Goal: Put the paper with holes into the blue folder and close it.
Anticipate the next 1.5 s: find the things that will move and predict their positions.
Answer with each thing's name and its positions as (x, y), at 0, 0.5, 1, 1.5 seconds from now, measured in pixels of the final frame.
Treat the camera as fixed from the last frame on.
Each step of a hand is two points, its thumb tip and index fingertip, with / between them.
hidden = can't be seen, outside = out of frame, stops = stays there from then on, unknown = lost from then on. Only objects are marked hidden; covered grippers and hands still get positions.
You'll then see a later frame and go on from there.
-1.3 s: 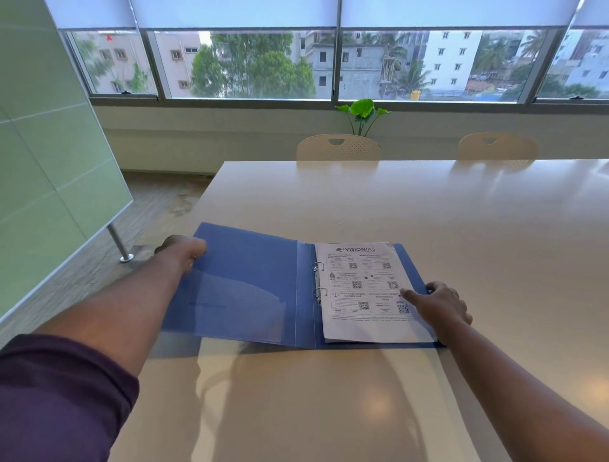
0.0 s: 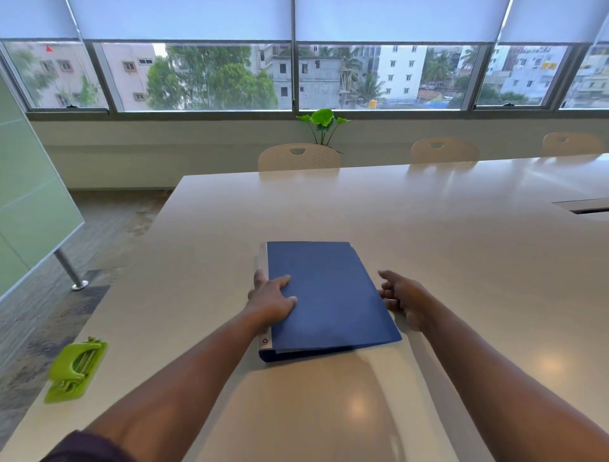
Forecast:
blue ring binder folder: (321, 296) (301, 287) (269, 287) (270, 288)
left hand: (296, 297)/(283, 272) (267, 279)/(256, 272) (240, 280)/(226, 272) (238, 280)/(232, 265)
right hand: (376, 277)/(377, 291) (346, 289)/(350, 287) (314, 295)/(320, 293) (316, 293)/(316, 290)

